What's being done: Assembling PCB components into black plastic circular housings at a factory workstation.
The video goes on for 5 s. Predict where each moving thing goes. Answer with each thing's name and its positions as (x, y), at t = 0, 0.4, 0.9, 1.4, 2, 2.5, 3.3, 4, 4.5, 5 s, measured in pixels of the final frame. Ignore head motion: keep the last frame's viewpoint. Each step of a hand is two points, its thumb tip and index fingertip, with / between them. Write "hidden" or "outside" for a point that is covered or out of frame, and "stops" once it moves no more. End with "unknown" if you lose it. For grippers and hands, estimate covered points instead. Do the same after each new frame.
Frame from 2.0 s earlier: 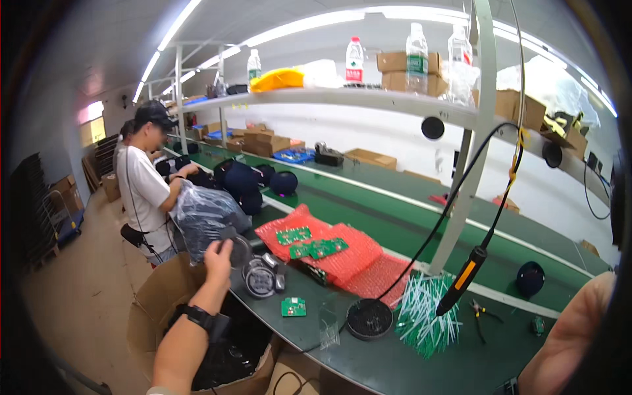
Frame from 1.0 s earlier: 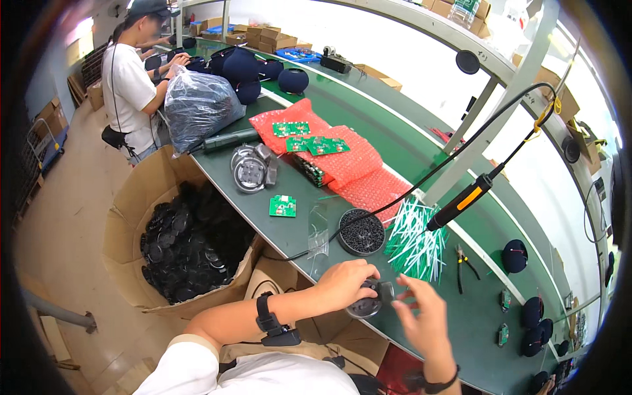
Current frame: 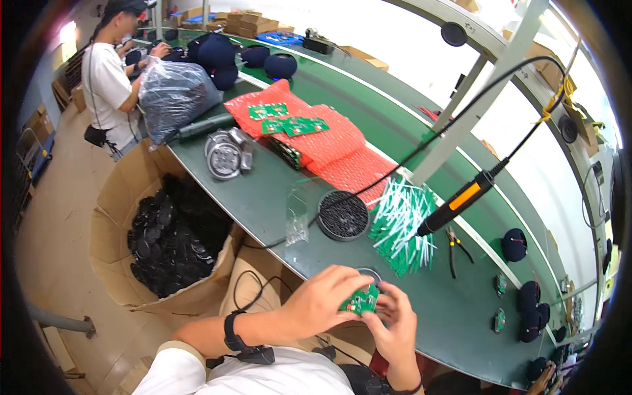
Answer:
round dark plastic housing: (369, 279) (383, 284) (372, 294) (366, 299) (370, 300) (374, 304) (372, 310) (369, 307) (364, 300) (363, 300)
green circuit board: (360, 299) (424, 293) (390, 307) (386, 295) (372, 299) hidden hidden hidden (364, 300) (362, 301)
left hand: (355, 314)/(365, 275) (385, 321)/(386, 297) (372, 317)/(375, 291) (361, 323)/(371, 285) (351, 319)/(371, 295) (365, 312)/(373, 291) (356, 309)/(370, 292) (352, 302)/(369, 292) (351, 332)/(360, 302) (351, 334)/(360, 305)
right hand: (369, 313)/(388, 287) (430, 298)/(437, 284) (394, 309)/(404, 290) (390, 299)/(392, 286) (384, 306)/(384, 291) (374, 312)/(380, 296) (375, 316)/(379, 298) (375, 313)/(378, 298) (375, 314)/(378, 295) (367, 303)/(372, 291)

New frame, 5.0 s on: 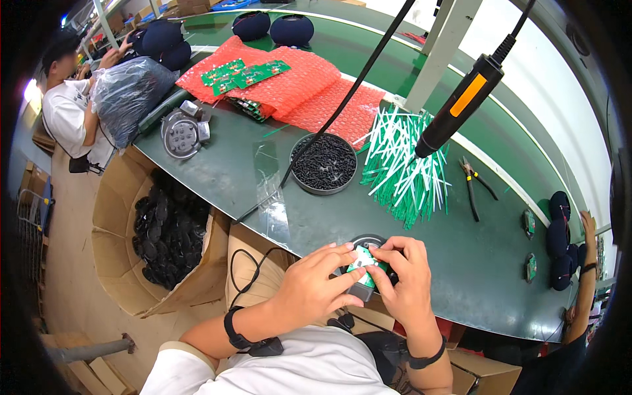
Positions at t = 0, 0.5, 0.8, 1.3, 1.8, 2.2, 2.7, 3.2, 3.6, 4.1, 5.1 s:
black and orange electric screwdriver: (460, 105) (460, 105) (460, 105) (460, 105) (468, 157) (481, 211) (466, 207) (463, 209) (459, 208) (454, 206) (483, 190)
left hand: (358, 306)/(363, 271) (360, 304)/(364, 269) (363, 298)/(367, 265) (331, 168)/(326, 163) (336, 164)/(328, 157) (360, 237)/(363, 229) (362, 247)/(366, 236) (367, 257)/(373, 234) (368, 264)/(375, 233) stops
right hand: (373, 267)/(376, 252) (374, 265)/(379, 249) (377, 261)/(381, 245) (442, 147)/(466, 121) (433, 149)/(442, 110) (449, 210)/(448, 183) (417, 188)/(430, 177) (412, 192)/(428, 180) (409, 188)/(422, 178) (403, 189)/(416, 179) (448, 175)/(461, 159)

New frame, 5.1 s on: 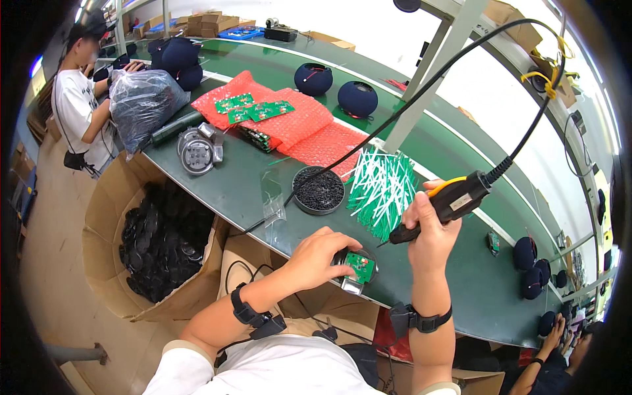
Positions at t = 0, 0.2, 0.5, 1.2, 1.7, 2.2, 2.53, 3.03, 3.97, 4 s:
round dark plastic housing: (357, 269) (355, 271) (359, 261) (373, 277) (475, 197) (465, 185) (473, 190) (485, 199) stops
green circuit board: (358, 268) (357, 269) (359, 252) (374, 269) (441, 209) (465, 181) (473, 188) (486, 198) stops
black and orange electric screwdriver: (442, 206) (443, 199) (441, 172) stops
navy spherical speaker shell: (313, 79) (313, 79) (313, 79) (313, 79) (313, 79) (313, 79) (313, 79) (313, 79) (361, 84) (360, 84)
left hand: (350, 275)/(357, 247) (348, 286)/(359, 256) (354, 267)/(357, 249) (362, 286)/(367, 267) (341, 246)/(339, 242) stops
right hand: (414, 195)/(424, 185) (424, 204)/(435, 188) (379, 279)/(388, 252) (397, 283)/(398, 271) (482, 205)/(485, 206) (471, 191)/(471, 191) (457, 180)/(460, 177) (420, 175)/(424, 172) (360, 115)/(366, 103) (361, 117)/(366, 105)

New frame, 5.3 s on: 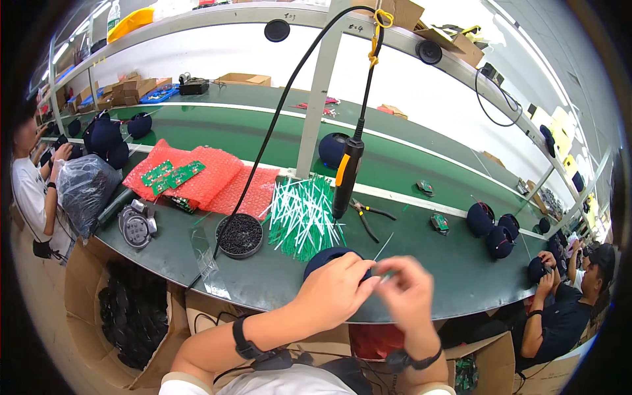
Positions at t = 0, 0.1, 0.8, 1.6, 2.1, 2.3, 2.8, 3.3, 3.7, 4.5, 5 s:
yellow-handled cutting pliers: (363, 210) (363, 210) (398, 235) (382, 293) (376, 293) (372, 297) (358, 290) (388, 166) (349, 138) (347, 186) (343, 186)
navy spherical speaker shell: (331, 269) (332, 272) (345, 267) (336, 267) (327, 267) (328, 277) (329, 274) (365, 173) (341, 148) (354, 150) (354, 150)
white zip tie tail: (383, 247) (384, 246) (396, 285) (399, 276) (402, 257) (342, 205) (296, 206) hidden hidden hidden hidden
left hand: (374, 285)/(370, 266) (378, 287)/(368, 266) (353, 298)/(370, 273) (355, 298)/(371, 270) (372, 267)/(369, 266) (331, 239)/(330, 239) (301, 238)/(294, 226) (302, 285)/(300, 279) (305, 283)/(299, 281) (306, 282)/(302, 280) (273, 258)/(274, 247)
right hand: (381, 272)/(384, 267) (405, 232)/(405, 232) (399, 240)/(393, 243) (376, 306)/(383, 288) (371, 298)/(380, 288) (361, 299)/(372, 286) (353, 299)/(363, 279) (377, 180)/(390, 163) (347, 152)/(355, 138) (347, 189)/(355, 180) (348, 194)/(354, 186)

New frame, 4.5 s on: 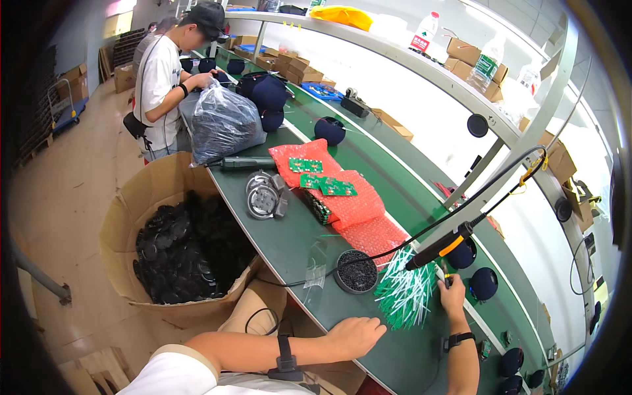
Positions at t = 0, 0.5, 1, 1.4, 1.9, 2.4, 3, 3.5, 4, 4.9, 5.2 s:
yellow-handled cutting pliers: (444, 279) (441, 278) (441, 279) (442, 289) (443, 289) (446, 322) (444, 384) (423, 360) (427, 363) (382, 382) (383, 381)
navy spherical speaker shell: (329, 130) (329, 130) (347, 137) (341, 139) (360, 128) (349, 276) (391, 337) (401, 337) (405, 336) (412, 337) (412, 336)
white zip tie tail: hidden (367, 131) (371, 137) (366, 142) (390, 122) (390, 279) (434, 351) (435, 352) (437, 352) (440, 369) (438, 371)
left hand: (375, 338)/(374, 334) (382, 309)/(388, 301) (341, 136)/(340, 134) (343, 143)/(342, 141) (354, 146)/(361, 129) (329, 322)/(352, 293) (377, 374)/(387, 355) (392, 358)/(392, 351) (388, 362)/(393, 353) (382, 367)/(397, 357) (384, 370)/(396, 359)
right hand: (441, 282)/(450, 278) (438, 285)/(447, 282) (436, 292)/(442, 288) (435, 294)/(444, 290) (436, 291)/(443, 286) (448, 291)/(451, 286) (424, 383)/(427, 381) (398, 355)/(411, 352) (401, 361)/(413, 359) (367, 385)/(380, 379) (369, 385)/(381, 377)

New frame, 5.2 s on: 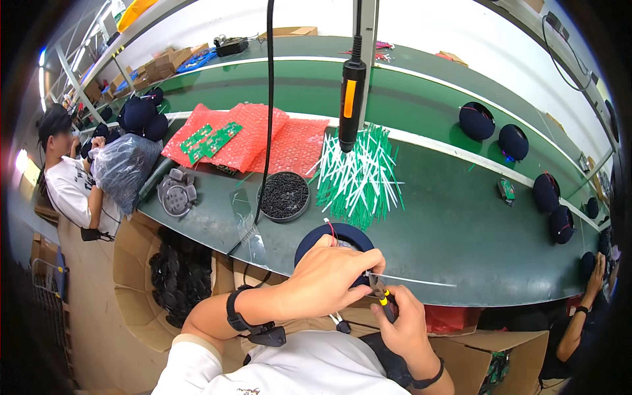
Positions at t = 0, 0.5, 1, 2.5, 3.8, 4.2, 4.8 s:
yellow-handled cutting pliers: (384, 298) (385, 296) (356, 305) hidden (414, 185) stops
navy spherical speaker shell: (335, 255) (322, 257) (311, 270) (439, 104) (405, 104) stops
white zip tie tail: (417, 281) (417, 245) (313, 184) hidden hidden hidden hidden
round dark plastic housing: (176, 198) (176, 198) (176, 198) (176, 198) (177, 196) (181, 207) (349, 254)
left hand: (369, 290)/(373, 273) (378, 272)/(374, 267) (307, 210)/(302, 208) (321, 245)/(320, 234) (190, 200)/(170, 193) (189, 212)/(173, 197) (226, 159)/(211, 145)
right hand: (375, 307)/(384, 292) (375, 302)/(387, 293) (365, 304)/(361, 292) (442, 100)/(446, 90) (393, 269)/(392, 260) (352, 282)/(351, 268) (354, 274)/(370, 235)

